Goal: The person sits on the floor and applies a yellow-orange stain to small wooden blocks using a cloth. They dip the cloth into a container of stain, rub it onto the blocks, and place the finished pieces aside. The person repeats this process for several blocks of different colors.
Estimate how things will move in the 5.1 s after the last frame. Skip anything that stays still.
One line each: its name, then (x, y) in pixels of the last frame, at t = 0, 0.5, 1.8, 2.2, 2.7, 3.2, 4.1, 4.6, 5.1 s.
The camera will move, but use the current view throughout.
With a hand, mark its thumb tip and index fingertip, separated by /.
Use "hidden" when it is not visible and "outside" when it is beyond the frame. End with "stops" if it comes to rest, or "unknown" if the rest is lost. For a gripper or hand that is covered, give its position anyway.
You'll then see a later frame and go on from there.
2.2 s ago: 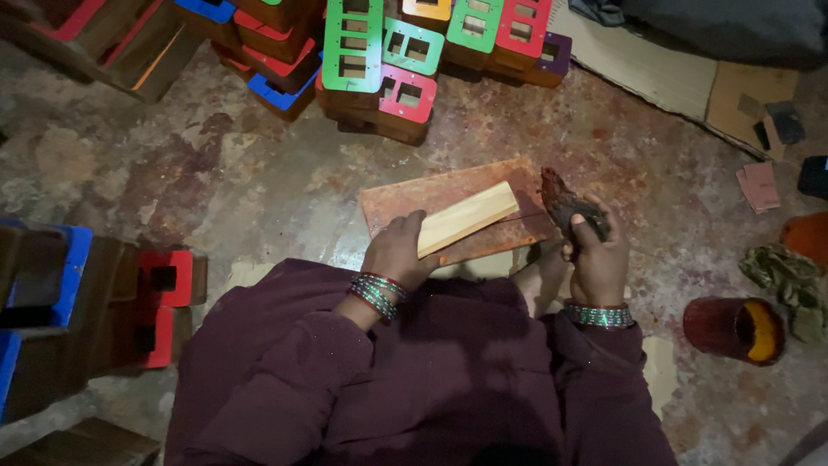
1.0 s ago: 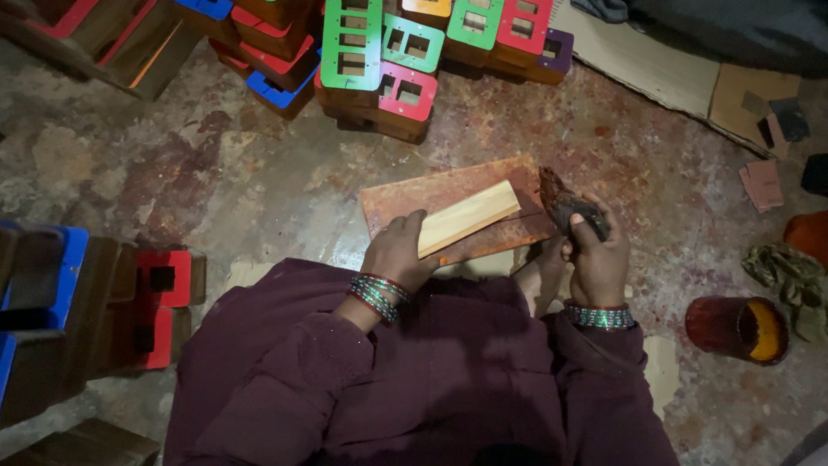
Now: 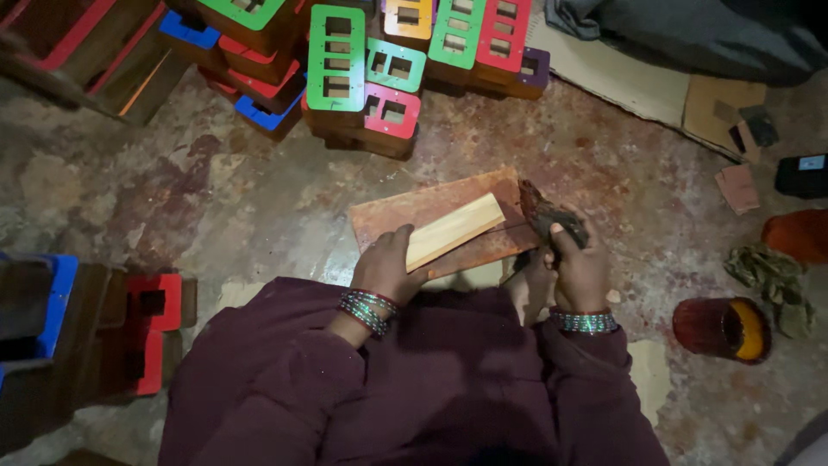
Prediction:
left hand: (428, 272)/(410, 226) (429, 273)/(409, 226) (431, 272)/(412, 228) (431, 273)/(413, 228) (432, 275)/(413, 229) (431, 276)/(413, 229) (425, 276)/(409, 231) (428, 275)/(409, 227) (364, 297)/(265, 157)

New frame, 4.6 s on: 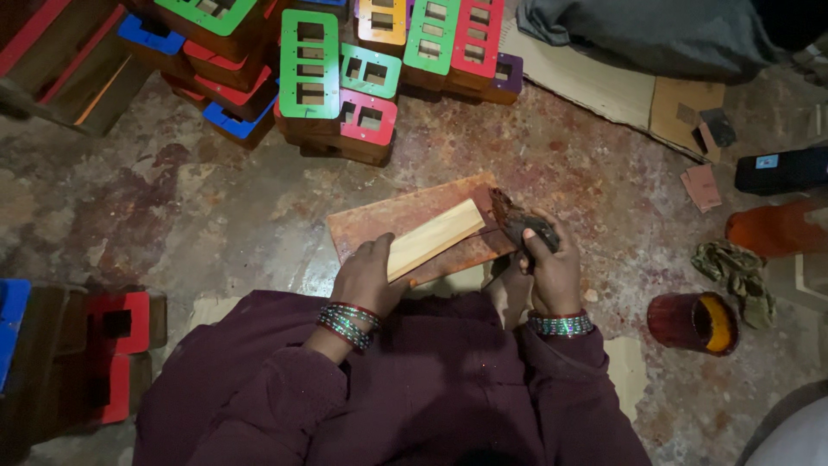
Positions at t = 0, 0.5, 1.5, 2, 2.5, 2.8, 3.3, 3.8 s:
dark stain-soaked cloth: (521, 223) (528, 227) hidden hidden hidden (555, 222) (725, 290) (692, 326)
pale wooden block: (431, 241) (425, 238) (425, 238) (425, 238) (425, 238) (425, 238) (426, 234) (386, 226)
left hand: (410, 280)/(390, 232) (348, 313)/(239, 170) (263, 388)/(182, 248) (260, 386)/(194, 254) (236, 379)/(176, 251) (421, 362)/(388, 248) (414, 281)/(388, 214) (364, 264)/(343, 198)
right hand: (528, 233)/(535, 211) (530, 232)/(533, 221) (565, 244)/(557, 242) unknown

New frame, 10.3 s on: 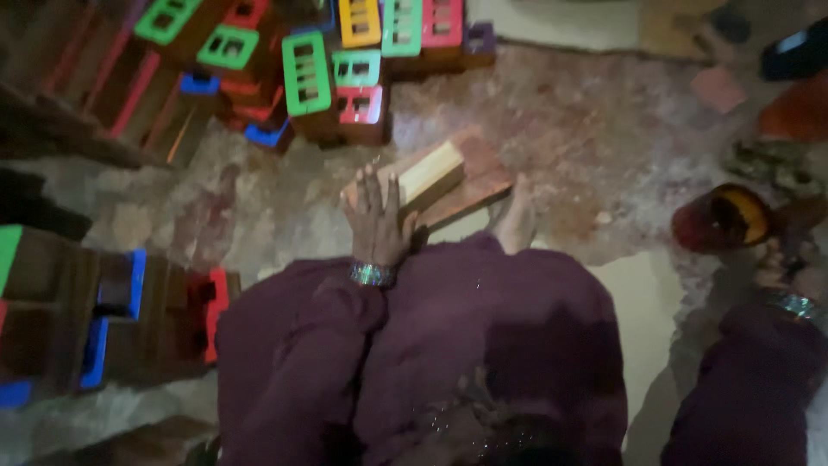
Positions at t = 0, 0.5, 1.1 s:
dark stain-soaked cloth: (794, 227) (792, 214) (767, 231)
left hand: (415, 213)/(392, 173) (417, 210)/(398, 189) (421, 212)/(394, 173)
right hand: (805, 216)/(782, 212) (802, 209)/(798, 208) (786, 236)/(791, 223)

